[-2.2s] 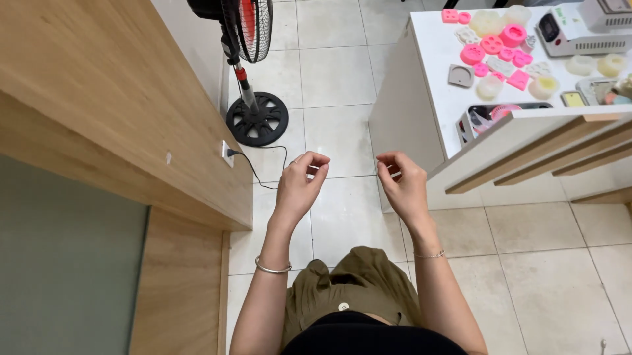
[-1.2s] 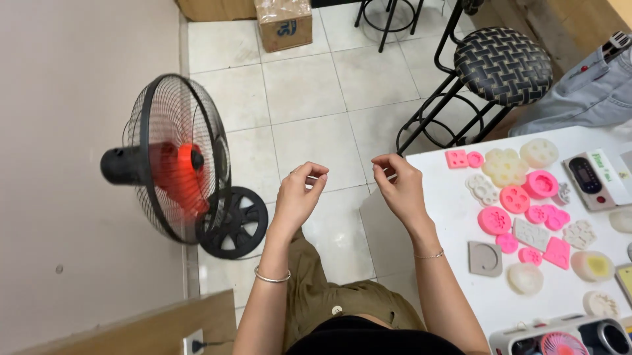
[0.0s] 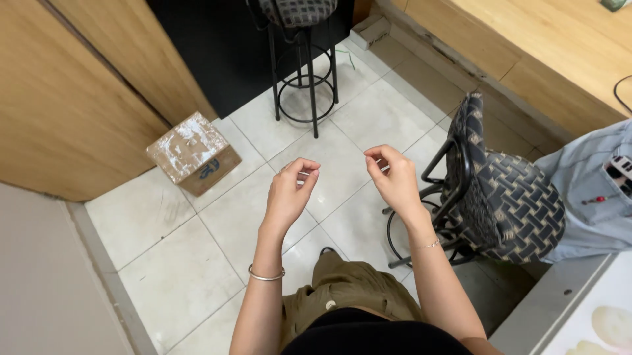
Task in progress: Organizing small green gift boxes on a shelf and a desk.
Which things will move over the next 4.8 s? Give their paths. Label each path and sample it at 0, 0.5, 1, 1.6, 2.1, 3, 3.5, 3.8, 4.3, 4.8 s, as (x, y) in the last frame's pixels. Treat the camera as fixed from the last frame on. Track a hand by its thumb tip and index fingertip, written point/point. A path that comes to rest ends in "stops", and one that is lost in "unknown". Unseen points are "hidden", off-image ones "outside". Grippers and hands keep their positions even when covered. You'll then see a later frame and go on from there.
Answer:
green gift box with ribbon bow: hidden hidden hidden outside outside outside outside (614, 1) outside outside
left hand: (316, 171)/(316, 167) (363, 71)/(364, 71) outside outside outside outside outside outside outside outside
right hand: (368, 159)/(368, 154) (396, 76)/(397, 74) (429, 3)/(431, 3) outside outside outside outside (623, 0)/outside outside outside

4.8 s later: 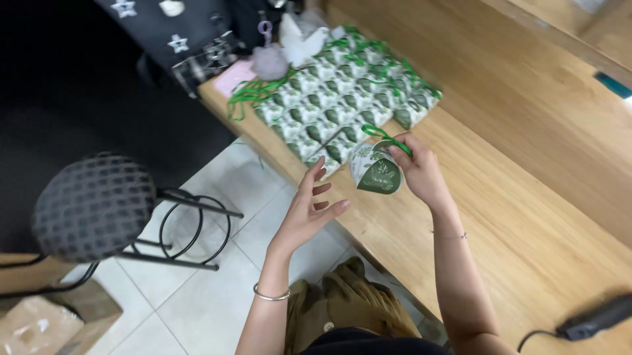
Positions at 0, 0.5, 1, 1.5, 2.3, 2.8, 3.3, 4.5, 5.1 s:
green gift box with ribbon bow: (377, 169) (171, 298) outside outside outside hidden hidden hidden hidden
left hand: (348, 205)/(321, 158) (171, 342)/(134, 309) outside outside unknown
right hand: (391, 147)/(391, 146) (162, 268)/(162, 262) outside outside outside unknown

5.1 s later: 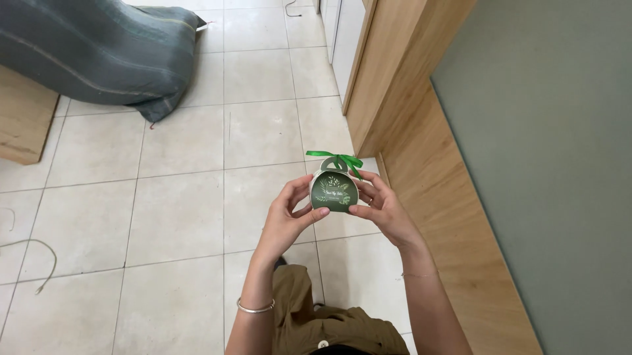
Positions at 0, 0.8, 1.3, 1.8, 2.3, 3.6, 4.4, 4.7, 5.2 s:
green gift box with ribbon bow: (334, 189) outside outside outside outside outside outside outside hidden
left hand: (326, 211)/(313, 177) outside outside outside outside outside outside outside outside
right hand: (351, 210)/(351, 173) (296, 8)/outside outside outside outside outside outside outside outside

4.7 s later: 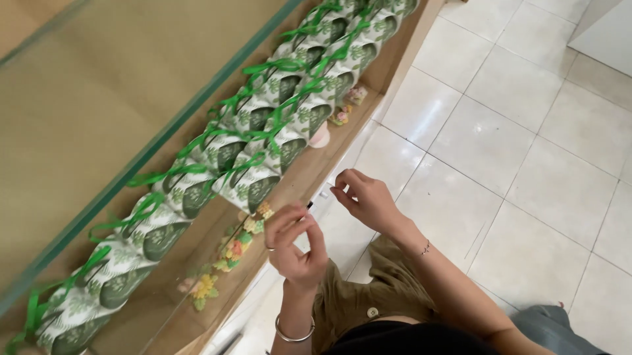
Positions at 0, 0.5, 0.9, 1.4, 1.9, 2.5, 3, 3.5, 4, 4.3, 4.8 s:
left hand: (313, 218)/(307, 218) (484, 134)/(491, 128) (599, 93)/(603, 91) outside outside outside outside outside outside outside outside
right hand: (333, 191)/(342, 187) (495, 140)/(498, 139) (630, 113)/outside outside outside outside outside outside outside outside outside

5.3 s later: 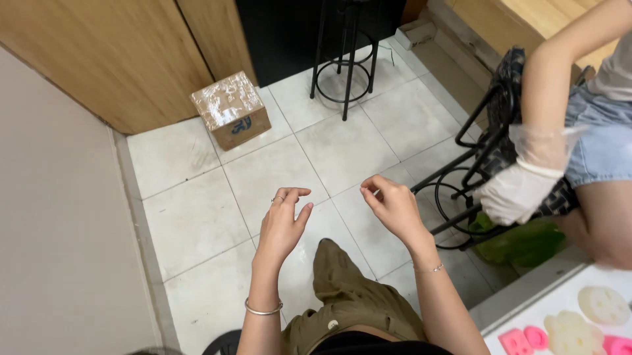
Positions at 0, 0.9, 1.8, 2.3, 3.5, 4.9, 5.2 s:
left hand: (310, 205)/(307, 194) (383, 14)/(384, 13) outside outside outside outside outside
right hand: (363, 190)/(365, 189) (422, 22)/(423, 23) outside outside outside outside outside

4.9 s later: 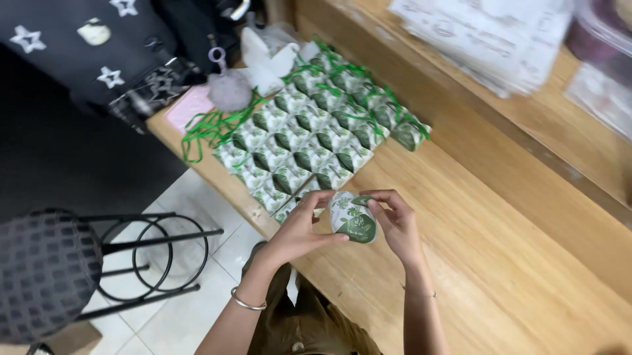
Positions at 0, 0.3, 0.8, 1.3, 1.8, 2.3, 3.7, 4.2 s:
green gift box without ribbon: (354, 217) (302, 203) (147, 296) outside outside outside outside outside
left hand: (345, 241)/(334, 193) (278, 224)/(264, 198) outside outside outside outside unknown
right hand: (372, 203)/(368, 196) (322, 194)/(315, 173) (132, 311)/(121, 291) outside outside outside unknown

